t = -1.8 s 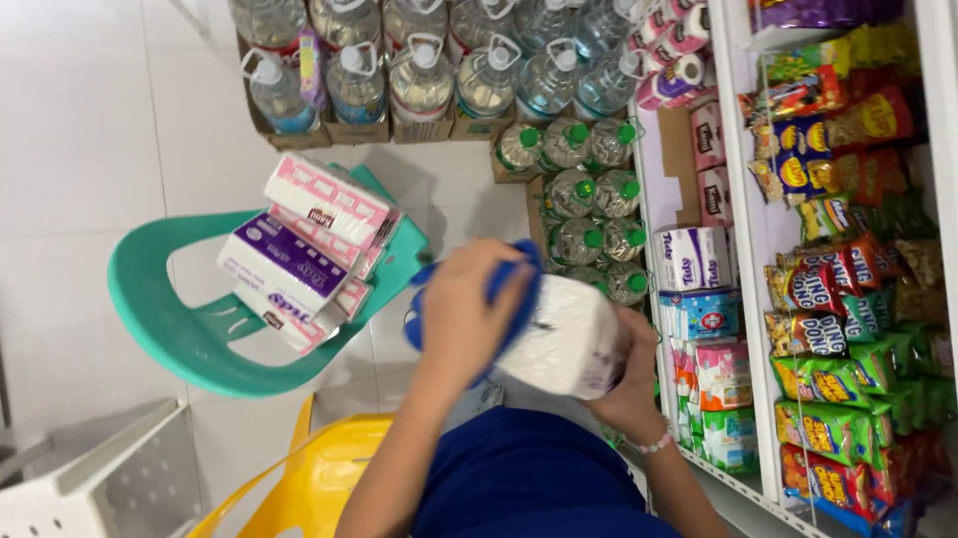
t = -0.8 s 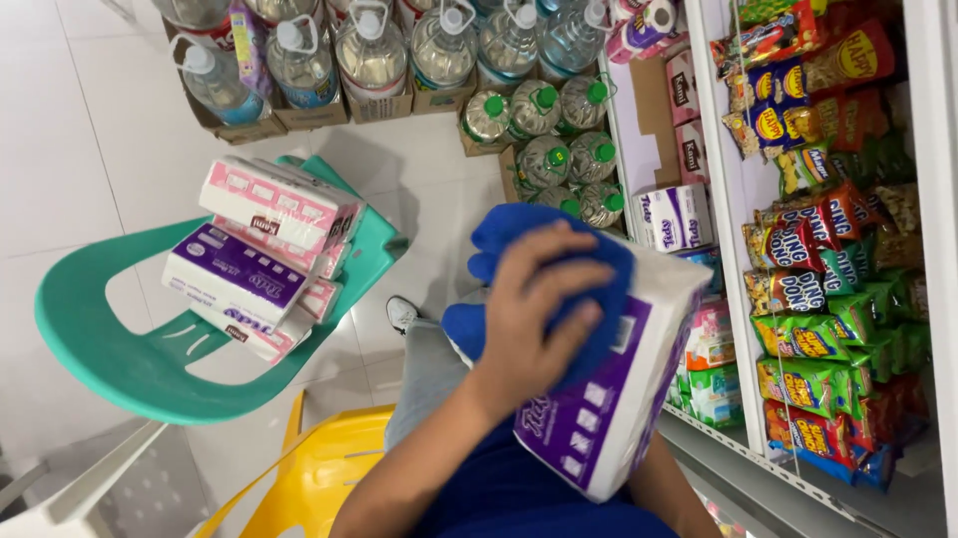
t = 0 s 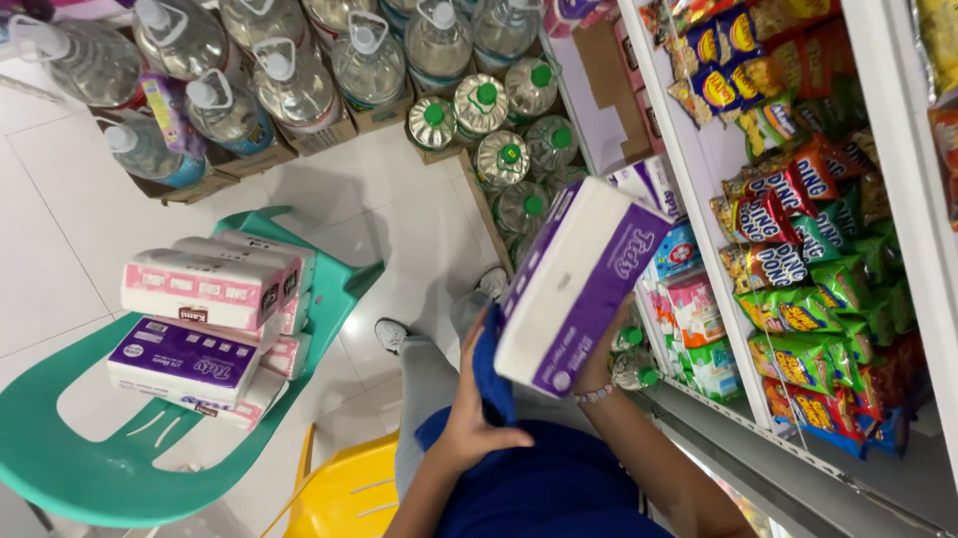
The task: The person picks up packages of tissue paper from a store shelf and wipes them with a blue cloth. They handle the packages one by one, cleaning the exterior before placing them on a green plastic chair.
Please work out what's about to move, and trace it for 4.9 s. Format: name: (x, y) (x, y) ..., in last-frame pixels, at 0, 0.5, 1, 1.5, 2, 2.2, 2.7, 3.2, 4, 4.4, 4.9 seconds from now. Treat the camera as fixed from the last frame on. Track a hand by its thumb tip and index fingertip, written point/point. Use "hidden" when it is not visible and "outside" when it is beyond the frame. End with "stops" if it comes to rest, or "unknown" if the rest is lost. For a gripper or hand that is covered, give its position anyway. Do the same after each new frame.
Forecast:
blue cloth: (491, 366) (451, 334) (475, 345) (479, 354) (491, 351) (495, 339) (499, 334) (496, 338) (233, 357) (247, 354) (233, 402)
purple and white Tidy tissue pack: (581, 287) (548, 248) (560, 210) (634, 227) (672, 165) (682, 143) (712, 158) (696, 158) stops
purple and white Tidy tissue pack: (184, 363) (184, 363) (184, 363) (184, 363) (184, 363) (184, 363) (184, 363) (184, 363) (184, 363) (179, 319) (259, 314)
left hand: (534, 439)/(483, 322) (444, 283)/(458, 266) (473, 317)/(462, 312) (476, 327)/(451, 324) (484, 323)/(469, 321) (487, 315)/(473, 314) (490, 310)/(479, 310) (487, 316)/(474, 314) (216, 332)/(128, 379) (207, 325)/(198, 353) (266, 374)/(213, 372)
right hand: (632, 302)/(569, 269) (598, 306)/(573, 261) (547, 232)/(591, 179) (616, 234)/(666, 197) (654, 184)/(701, 147) (668, 169)/(704, 141) (694, 185)/(708, 179) (557, 185)/(589, 158) (371, 321)/(362, 304) (365, 328)/(355, 304) (307, 296)/(294, 264)

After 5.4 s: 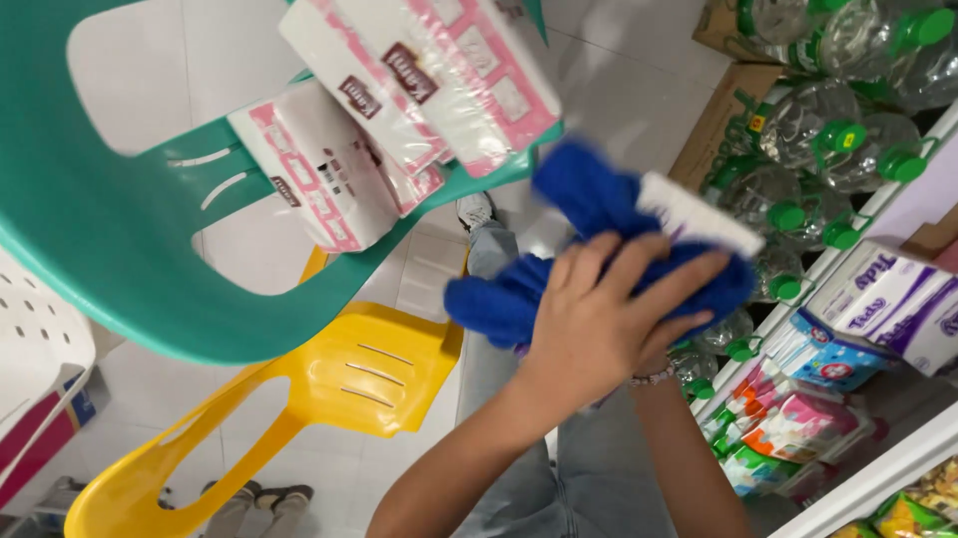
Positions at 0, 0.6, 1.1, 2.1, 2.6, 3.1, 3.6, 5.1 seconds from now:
blue cloth: (599, 247) (727, 328) (738, 345) (800, 390) (797, 353) (922, 377) (723, 393) (796, 285)
purple and white Tidy tissue pack: (681, 232) (658, 359) (744, 381) (897, 407) (866, 375) (865, 344) (826, 362) (957, 249)
left hand: (703, 327)/(711, 269) (746, 328)/(748, 270) (763, 308)/(748, 276) (811, 338)/(798, 316) (800, 326)/(763, 286) (929, 386)/(923, 320) (719, 353)/(704, 327) (801, 260)/(788, 225)
right hand: (644, 305)/(612, 275) (677, 369)/(649, 341) (759, 391)/(746, 341) (918, 369)/(887, 323) (915, 401)/(859, 329) (863, 386)/(823, 327) (859, 382)/(818, 320) outside

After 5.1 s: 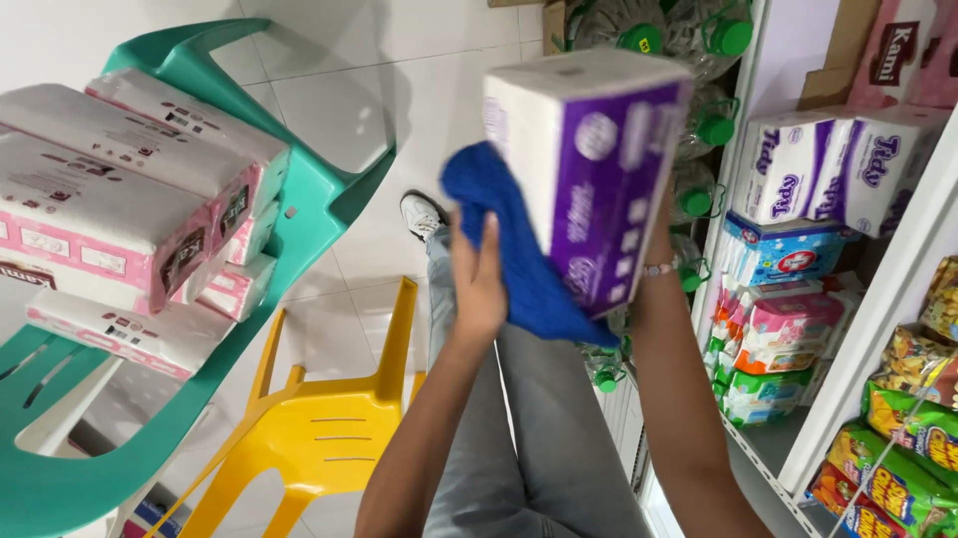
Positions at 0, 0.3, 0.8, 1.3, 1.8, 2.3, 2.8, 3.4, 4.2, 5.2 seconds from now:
blue cloth: (516, 254) (476, 230) (507, 255) (451, 311) (464, 311) (446, 320) (454, 325) (463, 338) (161, 368) (255, 275)
purple and white Tidy tissue pack: (587, 179) (557, 165) (606, 260) (504, 361) (502, 351) (830, 169) (833, 152) (808, 168) stops
pink and white Kami tissue pack: (97, 217) (97, 217) (97, 217) (97, 217) (97, 217) (97, 217) (97, 217) (97, 217) (97, 217) (397, 308)
left hand: (502, 233)/(489, 199) (482, 237)/(473, 204) (518, 243)/(535, 220) (469, 304)/(479, 303) (472, 304)/(478, 293) (440, 307)/(434, 299) (447, 313)/(440, 304) (459, 321)/(441, 314) (112, 360)/(49, 323) (290, 322)/(278, 274)
right hand: (643, 153)/(623, 105) (626, 235)/(615, 130) (752, 272)/(653, 211) (550, 400)/(525, 300) (533, 373)/(516, 302) (768, 213)/(857, 210) (789, 186)/(845, 151) (702, 189)/(774, 166) (224, 195)/(214, 159) (370, 289)/(354, 260)

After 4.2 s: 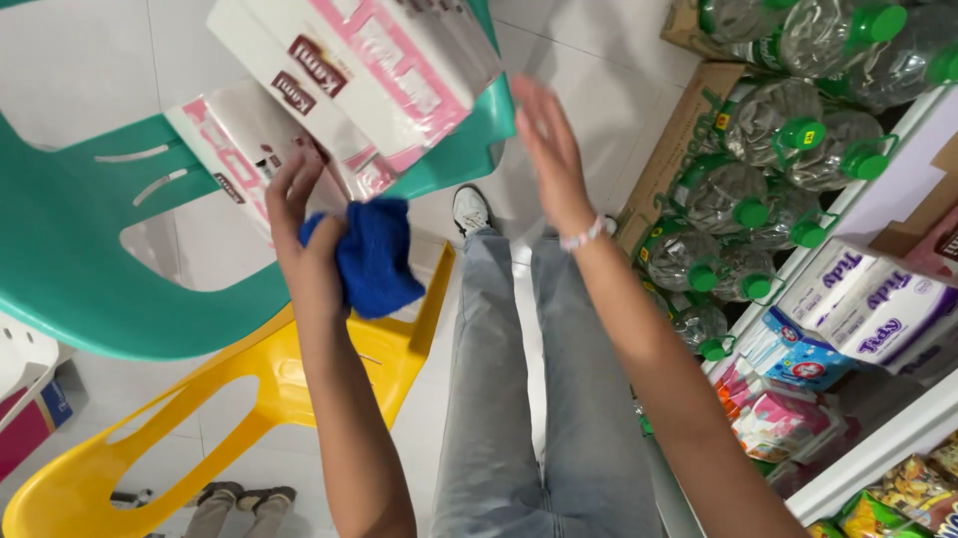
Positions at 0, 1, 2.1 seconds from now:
blue cloth: (371, 257) (618, 225) (616, 354)
pink and white Kami tissue pack: (367, 75) (572, 304) (676, 348)
left hand: (336, 225)/(298, 156) (629, 287)/(651, 237) (620, 340)/(628, 318)
right hand: (523, 122)/(521, 82) (616, 281)/(563, 240) (760, 388)/(739, 334)

